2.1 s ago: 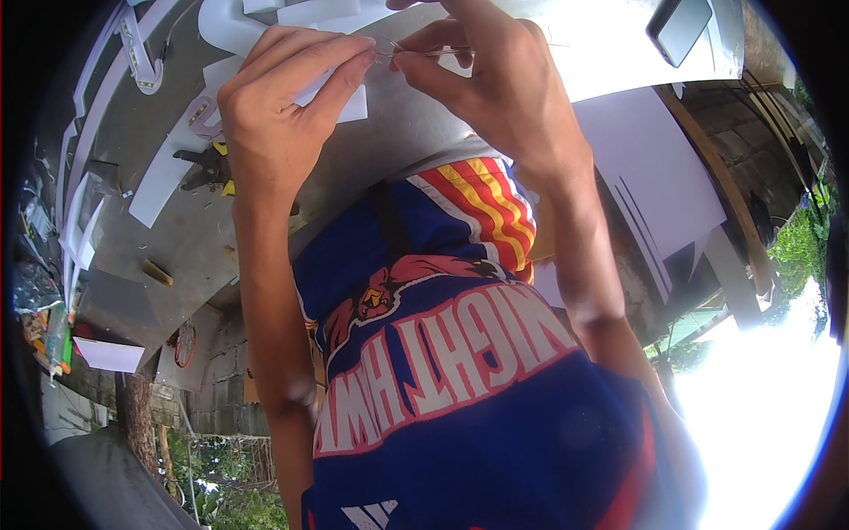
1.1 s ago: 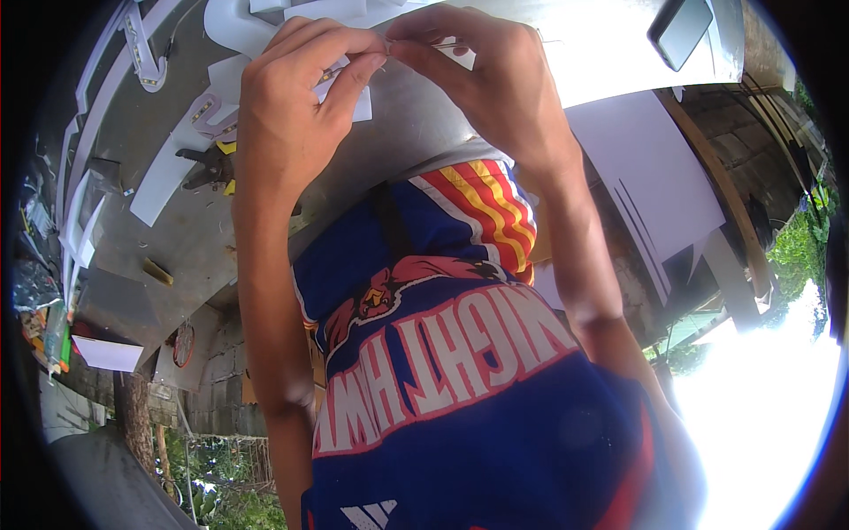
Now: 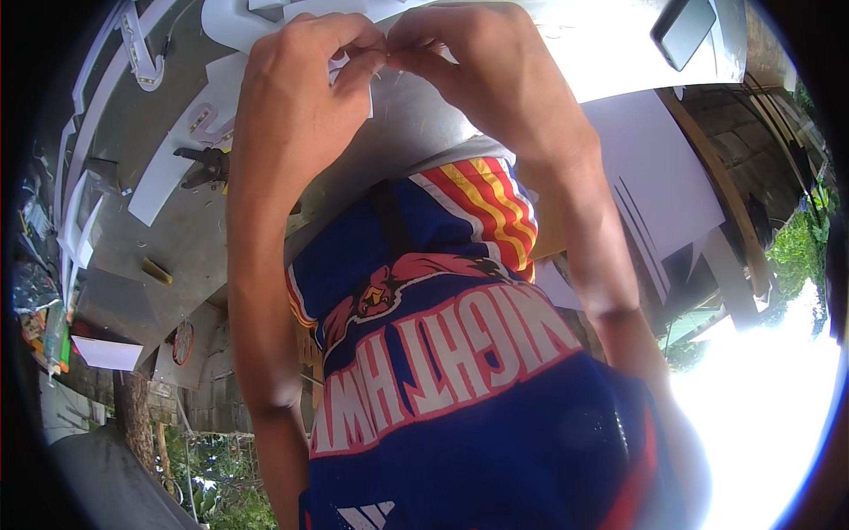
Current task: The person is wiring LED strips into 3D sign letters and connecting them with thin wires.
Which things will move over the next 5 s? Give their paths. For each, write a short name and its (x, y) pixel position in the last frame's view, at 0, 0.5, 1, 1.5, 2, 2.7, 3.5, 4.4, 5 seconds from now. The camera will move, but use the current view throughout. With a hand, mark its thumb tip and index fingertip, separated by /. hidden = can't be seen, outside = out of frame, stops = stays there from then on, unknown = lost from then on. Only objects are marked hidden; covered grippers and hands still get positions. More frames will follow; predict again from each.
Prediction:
white letter cutout with LED strip: (216, 127) (241, 114) (268, 102) (297, 91) (300, 96) (302, 101) (300, 90) (243, 255) (279, 296)
thin white wire: (414, 67) (427, 61) (440, 55) (388, 36) (382, 61) (376, 90) (368, 88) (341, 229) (334, 306)
left hand: (371, 49)/(370, 37) (373, 39)/(378, 27) (380, 40)/(382, 28) (362, 56)/(361, 25) (377, 101)/(375, 59) (321, 119)/(269, 74) (325, 105)/(302, 75) (285, 249)/(223, 248) (296, 281)/(257, 270)
right hand: (418, 52)/(406, 43) (406, 39)/(405, 36) (416, 45)/(401, 51) (410, 59)/(401, 59) (388, 86)/(389, 85) (390, 78)/(393, 85) (383, 87)/(382, 91) (353, 237)/(350, 212) (358, 307)/(349, 296)

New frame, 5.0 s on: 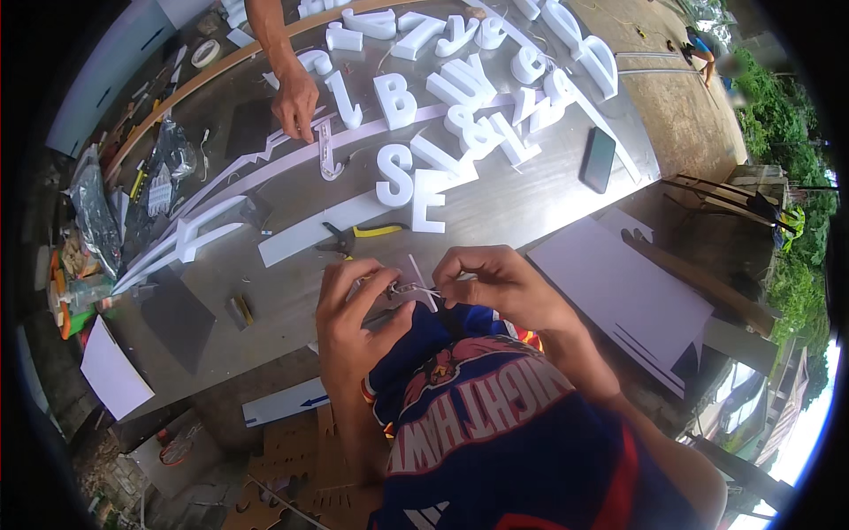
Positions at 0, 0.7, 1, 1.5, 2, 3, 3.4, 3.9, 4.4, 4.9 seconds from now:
white letter cutout with LED strip: (398, 291) (410, 244) (431, 235) (458, 224) (436, 192) (421, 189) (424, 190) (421, 186) stops
thin white wire: (435, 294) (435, 271) (447, 256) (457, 260) hidden hidden hidden hidden hidden hidden
left hand: (402, 303)/(393, 271) (413, 264)/(394, 234) (463, 283)/(445, 263) (473, 250)/(459, 231) (454, 226)/(442, 213) (437, 243)/(431, 239) (435, 240)/(429, 234) (433, 239)/(427, 234) (432, 229)/(428, 227) (429, 234)/(424, 224)
right hand: (452, 290)/(445, 291) (433, 237)/(424, 242) (458, 231)/(448, 236) (478, 218)/(461, 224) (461, 200)/(449, 202) (442, 227)/(432, 228) (443, 219)/(434, 225) (439, 221)/(430, 225) stops

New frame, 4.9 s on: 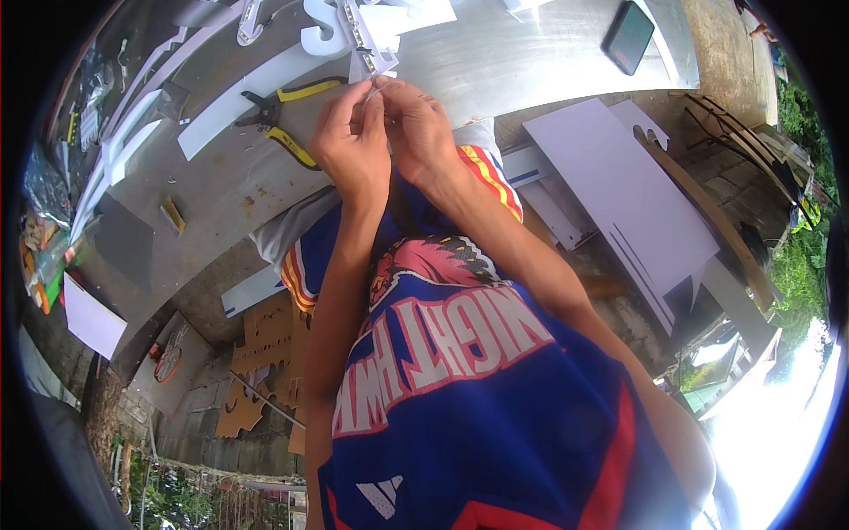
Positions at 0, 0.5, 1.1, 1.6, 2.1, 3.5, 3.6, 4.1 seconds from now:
white letter cutout with LED strip: (359, 34) (357, 37) (347, 44) (349, 46) (354, 46) (356, 55) stops
left hand: (376, 95)/(369, 82) (367, 91)/(363, 84) (342, 83)/(344, 82) (341, 87)/(335, 82) (345, 87)/(343, 81) (351, 102)/(349, 92) (352, 102)/(348, 93) (363, 95)/(350, 68)
right hand: (384, 78)/(372, 84) (378, 82)/(365, 88) (366, 70)/(350, 83) (356, 75)/(347, 82) (363, 72)/(351, 77) (366, 92)/(359, 98) (367, 95)/(360, 96) (375, 95)/(367, 92)

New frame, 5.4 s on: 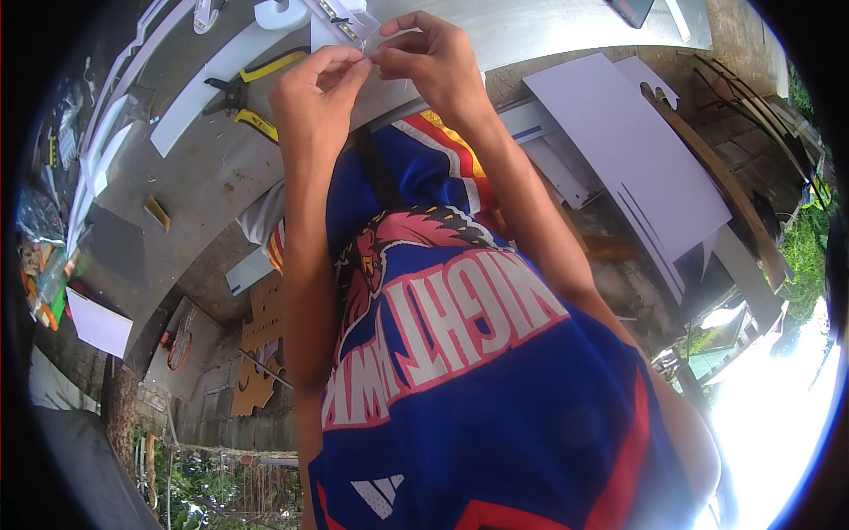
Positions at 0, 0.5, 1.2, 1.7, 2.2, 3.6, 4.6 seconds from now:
white letter cutout with LED strip: (334, 16) (334, 18) (337, 19) (342, 18) (342, 19) (361, 16) outside
thin white wire: hidden (355, 114) (363, 112) (362, 112) (354, 108) (372, 53) (362, 59)
left hand: (365, 58)/(356, 56) (345, 58)/(350, 62) (370, 48)/(371, 49) stops
right hand: (380, 52)/(384, 37) (384, 52)/(398, 24) (383, 52)/(402, 20) (386, 48)/(408, 26) (381, 46)/(381, 46) (391, 48)/(387, 56) (387, 68)/(389, 69)

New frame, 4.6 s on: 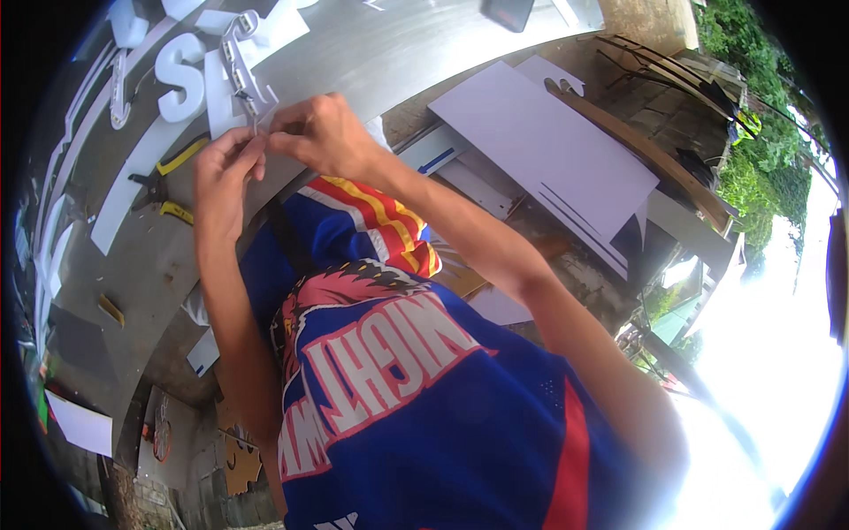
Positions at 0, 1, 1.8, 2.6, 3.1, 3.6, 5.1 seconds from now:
white letter cutout with LED strip: (241, 69) (253, 72) (248, 80) (251, 81) (272, 86) (269, 81) (214, 95)
thin white wire: (256, 134) (234, 140) (244, 196) (242, 193) (245, 144) (247, 190) (247, 187)
left hand: (262, 137)/(268, 134) (239, 149)/(242, 141) (240, 142)/(245, 135) (247, 142)/(251, 135) (248, 144)/(250, 138) (247, 140)/(251, 133) (231, 126)/(243, 119)
right hand: (279, 138)/(283, 138) (250, 145)/(255, 141) (266, 140)/(262, 128) (261, 141)/(257, 130) (257, 132)/(255, 142) (270, 129)/(271, 135) (256, 130)/(248, 116)

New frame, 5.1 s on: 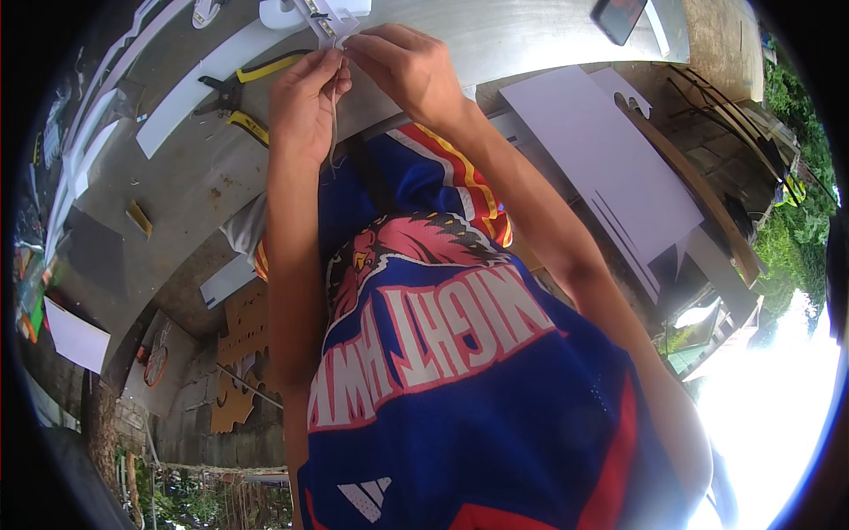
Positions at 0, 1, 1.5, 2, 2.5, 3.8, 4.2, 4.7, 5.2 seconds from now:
left hand: (330, 52)/(342, 49) (324, 52)/(334, 47) (325, 55)/(335, 47) (329, 48)/(334, 42) (324, 50)/(333, 43) (328, 54)/(319, 34) (328, 52)/(316, 32) (326, 55)/(315, 36) (322, 58)/(309, 40)
right hand: (359, 62)/(355, 45) (352, 54)/(350, 51) (350, 54)/(338, 38) (348, 45)/(344, 54) (353, 50)/(342, 34) (355, 41)/(347, 52) (342, 54)/(349, 49) (341, 54)/(343, 55) (335, 53)/(335, 51)

